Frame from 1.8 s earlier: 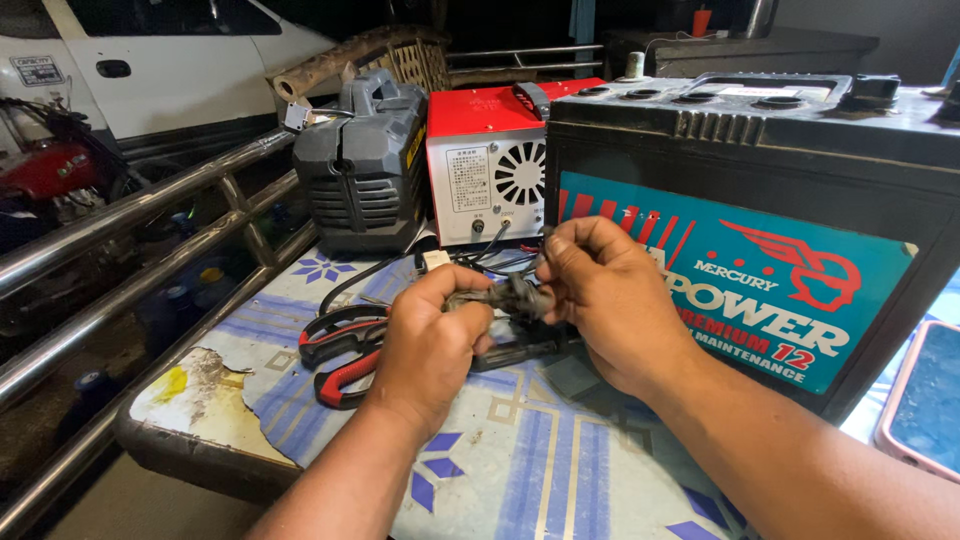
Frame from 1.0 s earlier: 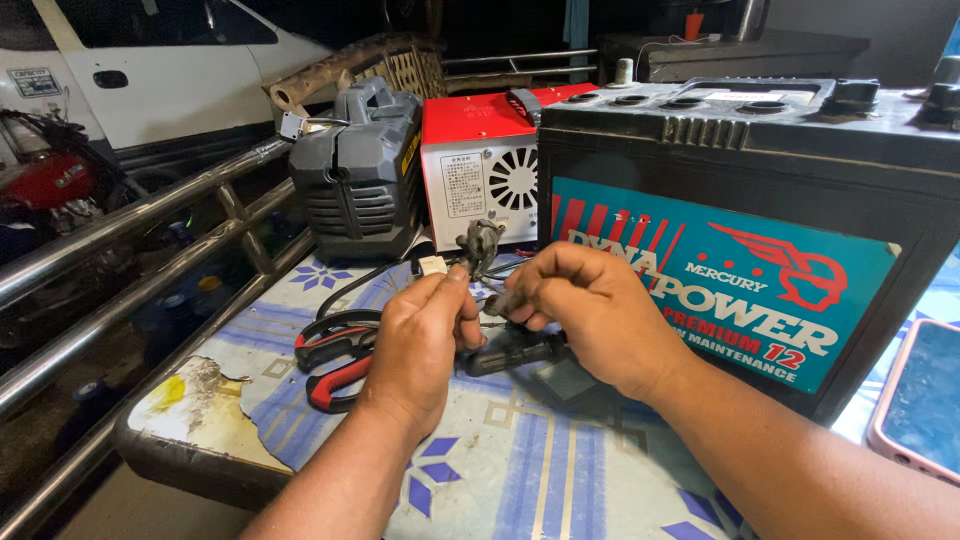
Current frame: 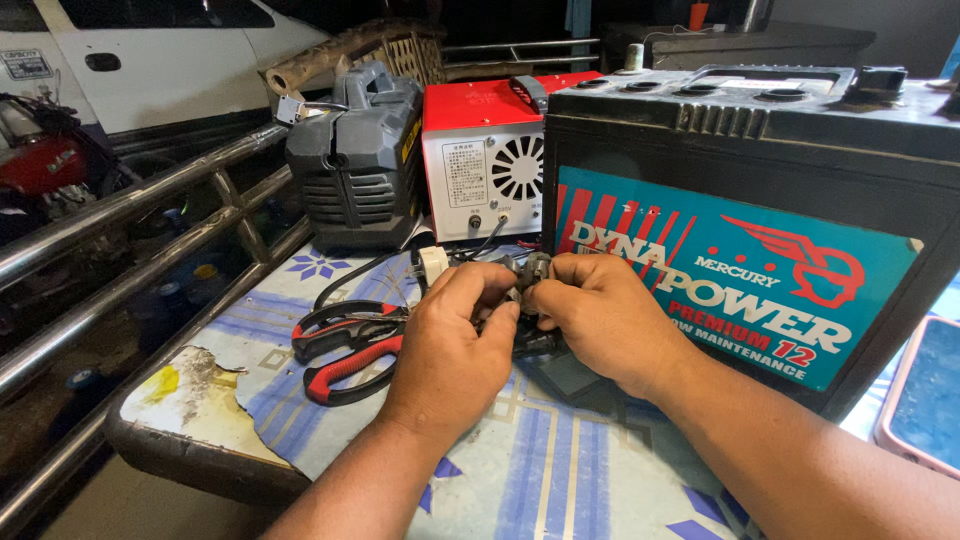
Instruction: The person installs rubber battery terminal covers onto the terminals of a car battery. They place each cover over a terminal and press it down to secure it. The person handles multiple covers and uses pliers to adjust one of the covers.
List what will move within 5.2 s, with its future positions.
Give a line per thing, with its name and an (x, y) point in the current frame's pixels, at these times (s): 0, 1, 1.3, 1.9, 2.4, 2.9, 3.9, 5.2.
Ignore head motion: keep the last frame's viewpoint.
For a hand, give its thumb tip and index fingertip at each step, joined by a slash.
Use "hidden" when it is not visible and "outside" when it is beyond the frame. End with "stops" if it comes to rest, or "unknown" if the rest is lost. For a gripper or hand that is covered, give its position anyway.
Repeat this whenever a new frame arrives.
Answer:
red and black scissors: (354, 349) (354, 349) (354, 349) (354, 349) (354, 349) (354, 349) (325, 327) (405, 220)
bundled dark gray rubber strip: (526, 280) (496, 285) (516, 271) (499, 361) (511, 350) (523, 374) (531, 376) (518, 386)
left hand: (513, 305)/(509, 283) (466, 269)/(475, 286) (424, 261)/(443, 272) (442, 264)/(452, 276) (498, 278)/(489, 285) (423, 206)/(433, 220) (444, 311)/(444, 288) (402, 196)/(408, 198)
right hand: (530, 291)/(523, 313) (536, 287)/(535, 306) (554, 257)/(538, 269) (536, 245)/(540, 298) (517, 286)/(503, 279) (521, 299)/(513, 295) (525, 294)/(505, 298) (506, 310)/(487, 311)

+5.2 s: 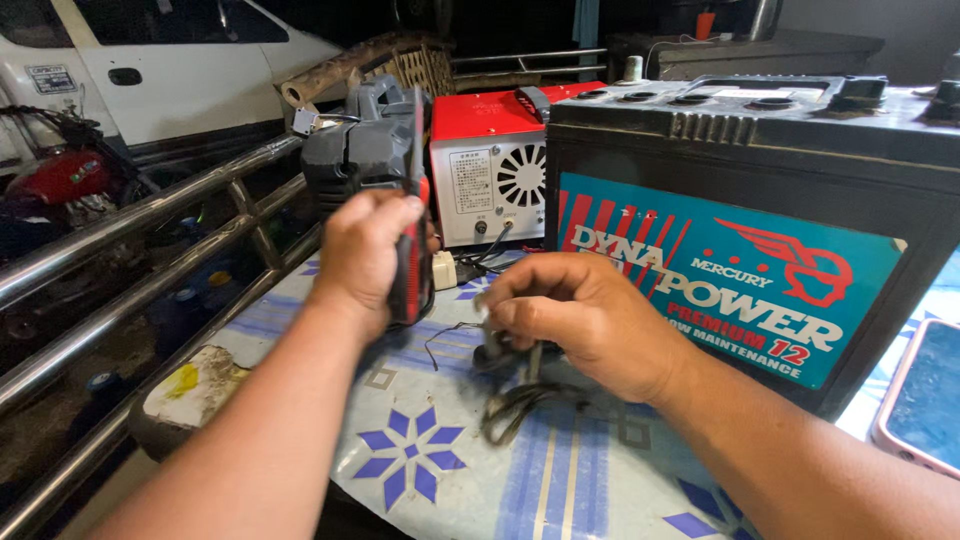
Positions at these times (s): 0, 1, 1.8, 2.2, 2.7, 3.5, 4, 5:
red and black scissors: (414, 225) (432, 223) (425, 241) (420, 285) (397, 272) (464, 341) (452, 336) (488, 337)
bundled dark gray rubber strip: (521, 387) (511, 343) (516, 341) (517, 343) (523, 330) (517, 281) (517, 302) (526, 299)
left hand: (412, 204)/(418, 206) (435, 197)/(445, 208) (445, 253)/(424, 247) (404, 246)/(438, 253) (348, 241)/(424, 239) (428, 312)/(490, 317) (438, 315)/(473, 319) (508, 339)/(514, 349)
right hand: (510, 313)/(491, 314) (527, 276)/(519, 266) (537, 285)/(524, 276) (533, 283)/(523, 277) (555, 286)/(524, 262) (542, 285)/(521, 242) (535, 274)/(522, 255) (527, 268)/(529, 261)

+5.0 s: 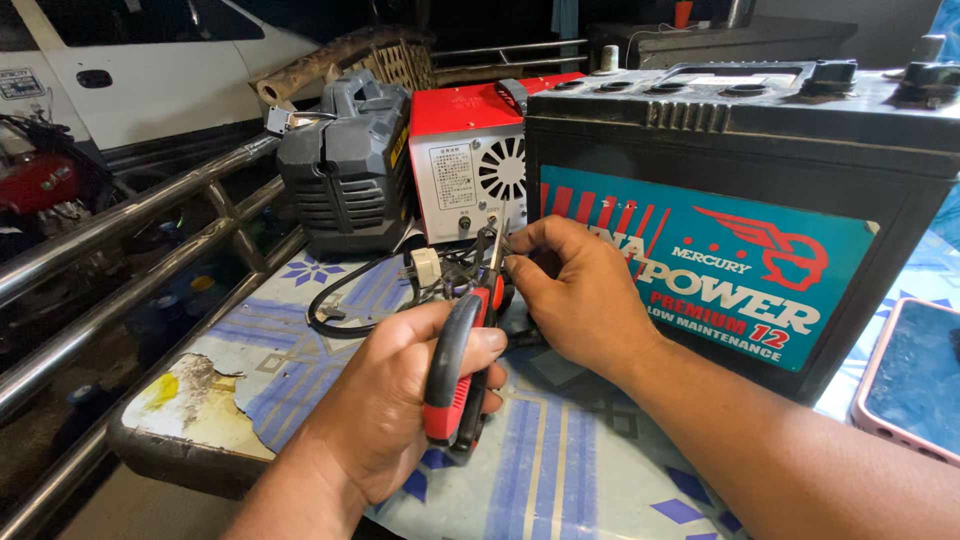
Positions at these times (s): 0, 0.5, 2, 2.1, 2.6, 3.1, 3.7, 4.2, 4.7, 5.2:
red and black scissors: (471, 333) (477, 333) (481, 335) (470, 339) (416, 317) (361, 348) stops
bundled dark gray rubber strip: (510, 293) (517, 298) (519, 297) (513, 300) (487, 302) (492, 305) (522, 301) (513, 284) (497, 281) (498, 290)
left hand: (493, 334)/(499, 343) (499, 336)/(502, 347) (501, 352)/(511, 354) (491, 347)/(501, 351) (414, 344)/(400, 337) (466, 257)/(468, 255) (519, 311)/(523, 306) (512, 299)/(512, 308) (501, 294)/(499, 298) (484, 287)/(492, 290)
right hand: (510, 262)/(512, 255) (512, 252)/(499, 250) (515, 260)/(504, 265) (517, 261)/(508, 265) (525, 255)/(516, 255) (514, 264)/(499, 264) (518, 257)/(511, 264) (521, 263)/(514, 268) (502, 276)/(497, 282) (511, 271)/(507, 291)

